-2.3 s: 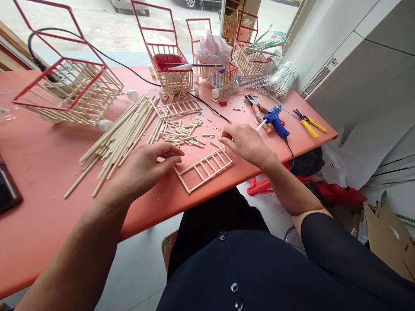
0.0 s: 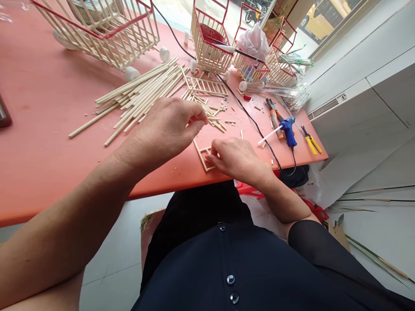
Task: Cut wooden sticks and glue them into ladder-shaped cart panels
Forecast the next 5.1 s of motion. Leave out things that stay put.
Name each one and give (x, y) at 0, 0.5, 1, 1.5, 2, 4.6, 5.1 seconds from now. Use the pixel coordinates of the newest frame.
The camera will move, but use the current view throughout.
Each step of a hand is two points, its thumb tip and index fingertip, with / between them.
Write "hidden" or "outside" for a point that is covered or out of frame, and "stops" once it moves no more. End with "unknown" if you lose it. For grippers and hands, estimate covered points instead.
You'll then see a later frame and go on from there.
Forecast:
blue hot glue gun: (287, 129) (287, 129) (287, 129) (286, 128) (310, 116) (267, 120) (270, 119)
short wooden stick: (206, 149) (214, 144) (216, 124) (219, 126) (214, 123) (217, 117) (217, 119)
left hand: (202, 125)/(207, 128) (203, 117)/(206, 122) (229, 133)/(221, 131) (227, 134)/(221, 134) (223, 128)/(219, 128) (220, 118)/(222, 124) (220, 123)/(220, 125)
right hand: (207, 154)/(214, 155) (216, 141)/(217, 146) (217, 122)/(213, 131) (285, 137)/(290, 131) (301, 121)/(303, 120) (266, 131)/(259, 141) (270, 132)/(255, 140)

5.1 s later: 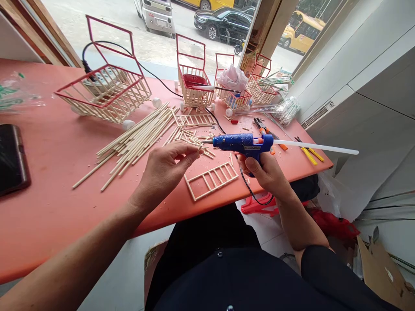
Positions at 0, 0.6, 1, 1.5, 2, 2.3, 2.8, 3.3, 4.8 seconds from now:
blue hot glue gun: (245, 144) (246, 146) (241, 150) (242, 152) (247, 155) (244, 157) stops
short wooden stick: (199, 149) (197, 148) (199, 147) (189, 142) (196, 149) (197, 151) (194, 151) stops
left hand: (200, 154)/(202, 155) (198, 152)/(199, 151) (199, 151)/(199, 150) (196, 141)/(188, 143) (189, 146)/(189, 148) (197, 144)/(191, 151) (190, 147)/(188, 152) (193, 144)/(186, 151) (185, 148)/(186, 152)
right hand: (244, 158)/(239, 163) (245, 159)/(237, 164) (241, 162)/(237, 167) (240, 163)/(235, 167) (245, 168)/(236, 171) (243, 169)/(236, 172) (239, 168)/(239, 173) (237, 169)/(241, 177) (235, 169)/(240, 174)

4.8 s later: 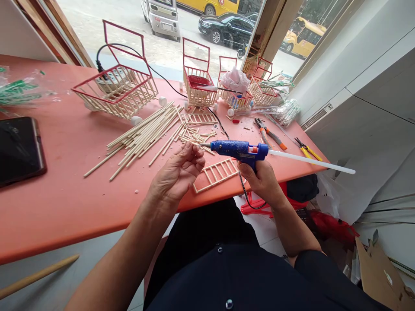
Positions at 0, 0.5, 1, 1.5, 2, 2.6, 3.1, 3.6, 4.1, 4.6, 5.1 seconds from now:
blue hot glue gun: (242, 152) (239, 153) (242, 156) (239, 157) (239, 156) (241, 156) (237, 157) (235, 157) (234, 161) (234, 160) (240, 152)
short wooden stick: (195, 145) (192, 144) (192, 144) (191, 144) (190, 144) (189, 143) (188, 144) (185, 144) (182, 146) stops
left hand: (189, 144)/(190, 146) (193, 142)/(191, 145) (197, 137)/(191, 146) (196, 139)/(189, 148) (198, 138)/(190, 148) (194, 138)/(189, 147) (197, 139)/(189, 148) (192, 138)/(186, 148) (188, 146)/(184, 149) (188, 146)/(184, 148) (193, 148)/(184, 152)
right hand: (236, 163)/(240, 169) (234, 165)/(237, 168) (235, 167)/(236, 168) (233, 168)/(237, 169) (234, 167)/(238, 168) (235, 166)/(237, 166) (234, 168)/(233, 166) (232, 170)/(226, 164) (229, 173)/(229, 168) (230, 172)/(231, 168) (238, 163)/(237, 156)

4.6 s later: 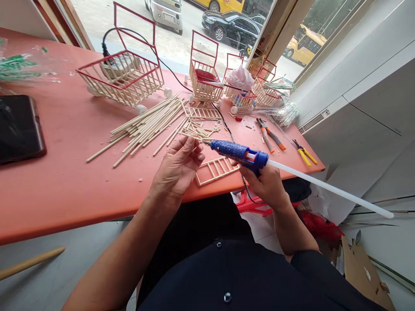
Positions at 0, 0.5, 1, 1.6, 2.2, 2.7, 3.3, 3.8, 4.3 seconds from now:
ladder-shaped wooden panel: (217, 169) (217, 169) (217, 169) (217, 169) (217, 169) (217, 169) (217, 169) (215, 167) (221, 155)
blue hot glue gun: (241, 155) (246, 148) (279, 140) (276, 141) stops
short wooden stick: (192, 136) (193, 136) (196, 135) (214, 142) (223, 145) (219, 146) (245, 156) (239, 157) (246, 147)
left hand: (200, 137)/(192, 140) (207, 139)/(194, 143) (205, 137)/(193, 142) (225, 146)/(210, 147) (235, 148)/(222, 148) (227, 147)/(218, 151) (194, 172)/(195, 172) (199, 180)/(199, 186) (207, 160)/(195, 153)
right hand: (236, 166)/(236, 163) (243, 158)/(242, 152) (276, 145)/(283, 139) (278, 146)/(281, 139) (226, 142)/(223, 146) (218, 142)/(217, 147) (241, 152)/(241, 156) (237, 153)/(235, 158) (247, 143)/(245, 148)

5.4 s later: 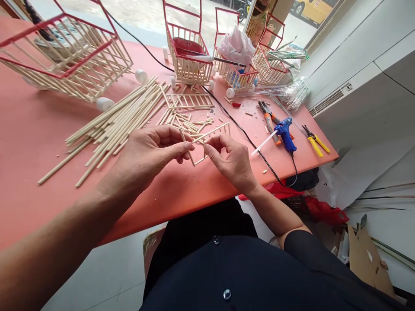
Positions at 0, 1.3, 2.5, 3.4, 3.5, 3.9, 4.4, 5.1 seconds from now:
ladder-shaped wooden panel: (207, 143) (209, 143) (210, 143) (214, 140) (215, 138) (213, 142) stops
short wooden stick: (202, 143) (198, 149) (198, 151) (198, 146) (199, 143) (198, 148) stops
left hand: (198, 145)/(193, 146) (199, 149)/(195, 149) (199, 153)/(195, 152) (202, 149)/(189, 145) (204, 152)/(194, 148) (204, 158)/(196, 158) (204, 166)/(195, 167) (201, 166)/(194, 163)
right hand: (203, 144)/(206, 150) (197, 148)/(199, 153) (197, 148)/(201, 155) (238, 125)/(232, 140) (240, 124)/(233, 139) (239, 126)/(232, 141) (239, 127)/(232, 142) (237, 128)/(230, 145)

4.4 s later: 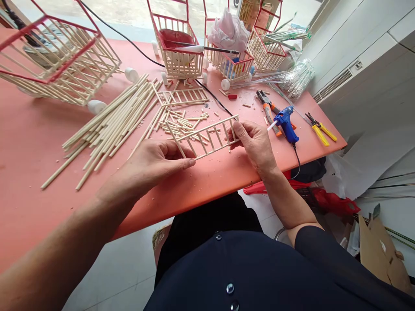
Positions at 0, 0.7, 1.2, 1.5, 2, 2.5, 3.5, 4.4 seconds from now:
ladder-shaped wooden panel: (207, 139) (207, 139) (207, 140) (207, 140) (213, 135) stops
short wooden stick: (191, 147) (189, 146) (189, 146) (190, 146) (195, 137) (194, 137) (198, 135) (198, 135)
left hand: (199, 162)/(191, 164) (196, 163)/(189, 160) (194, 160)/(187, 160) (195, 160)/(189, 161) (195, 155)/(190, 159) (200, 155)/(193, 155) (203, 152)/(199, 148) (179, 129)/(170, 143)
right hand: (232, 119)/(228, 136) (230, 121)/(226, 139) (229, 122)/(226, 139) (229, 122)/(227, 139) (236, 119)/(231, 135) (238, 118)/(229, 130) (193, 136)/(197, 142) (195, 138)/(197, 144)

